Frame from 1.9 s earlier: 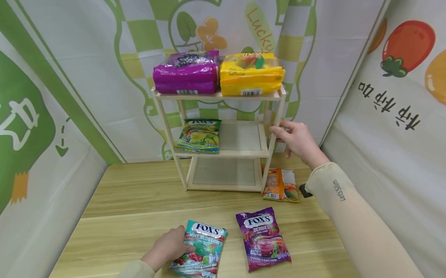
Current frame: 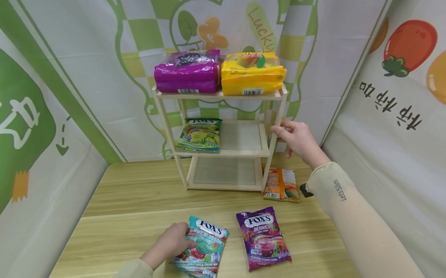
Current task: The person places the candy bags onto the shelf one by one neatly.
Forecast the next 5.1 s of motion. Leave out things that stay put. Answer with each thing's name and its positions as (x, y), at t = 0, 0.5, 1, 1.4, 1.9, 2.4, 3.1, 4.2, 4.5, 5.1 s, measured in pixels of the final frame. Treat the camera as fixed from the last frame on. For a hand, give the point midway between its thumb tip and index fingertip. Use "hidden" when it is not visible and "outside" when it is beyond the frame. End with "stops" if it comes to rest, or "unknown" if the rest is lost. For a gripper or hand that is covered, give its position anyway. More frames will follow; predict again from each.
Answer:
teal Fox's mint candy bag: (201, 249) (202, 247) (203, 245) (205, 242) (209, 234) (213, 222) (220, 205) (230, 185) (232, 180) (235, 173)
left hand: (188, 237) (191, 235) (193, 234) (195, 231) (198, 224) (202, 213) (209, 197) (219, 178) (220, 175) (223, 167)

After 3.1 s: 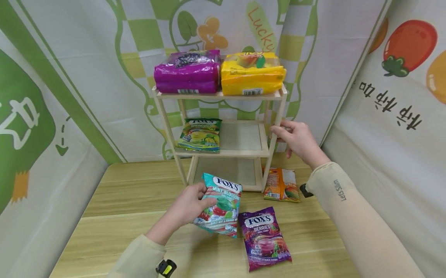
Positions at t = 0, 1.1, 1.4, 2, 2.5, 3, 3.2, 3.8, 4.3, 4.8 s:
teal Fox's mint candy bag: (220, 205) (230, 185) (232, 180) (235, 173) (235, 168) (238, 166) (239, 165) (240, 163) (241, 160) (242, 158)
left hand: (209, 197) (219, 178) (220, 175) (223, 167) (223, 161) (223, 156) (222, 155) (221, 152) (219, 148) (219, 147)

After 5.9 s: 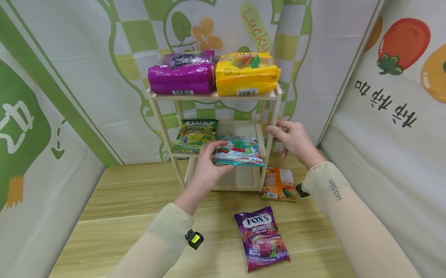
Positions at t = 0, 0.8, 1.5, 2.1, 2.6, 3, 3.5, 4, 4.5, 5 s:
left hand: (224, 154) (227, 155) (233, 158) (234, 160) (235, 160) (233, 160) (233, 160) (232, 158) stops

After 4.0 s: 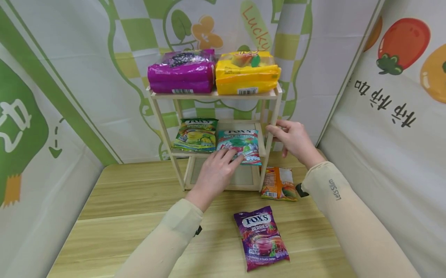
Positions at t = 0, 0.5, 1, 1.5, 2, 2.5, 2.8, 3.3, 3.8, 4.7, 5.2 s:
teal Fox's mint candy bag: (238, 146) (237, 144) (237, 141) (237, 139) stops
left hand: (232, 158) (231, 156) (231, 155) (233, 153) (233, 152) (233, 152) (233, 151) (233, 151) (233, 151) (225, 150) (202, 142)

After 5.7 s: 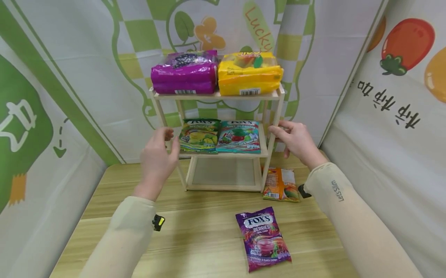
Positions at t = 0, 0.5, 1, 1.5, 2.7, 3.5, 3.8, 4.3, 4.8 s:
left hand: (171, 134) (161, 129) (166, 130) stops
right hand: (264, 125) (264, 125) (265, 125) (264, 126) (271, 145) (272, 185) (269, 195) (268, 205) (263, 218)

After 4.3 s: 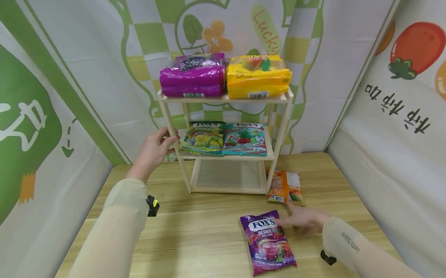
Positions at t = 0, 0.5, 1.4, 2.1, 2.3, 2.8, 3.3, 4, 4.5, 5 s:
purple Fox's berries candy bag: (268, 242) (268, 242) (267, 242) (266, 241) (266, 241) (266, 241) (266, 240) (264, 237) (260, 234) (256, 231)
right hand: (273, 208) (268, 221) (266, 222) (263, 222) (262, 221) (262, 221) (262, 221) (257, 218) (254, 214) (251, 210)

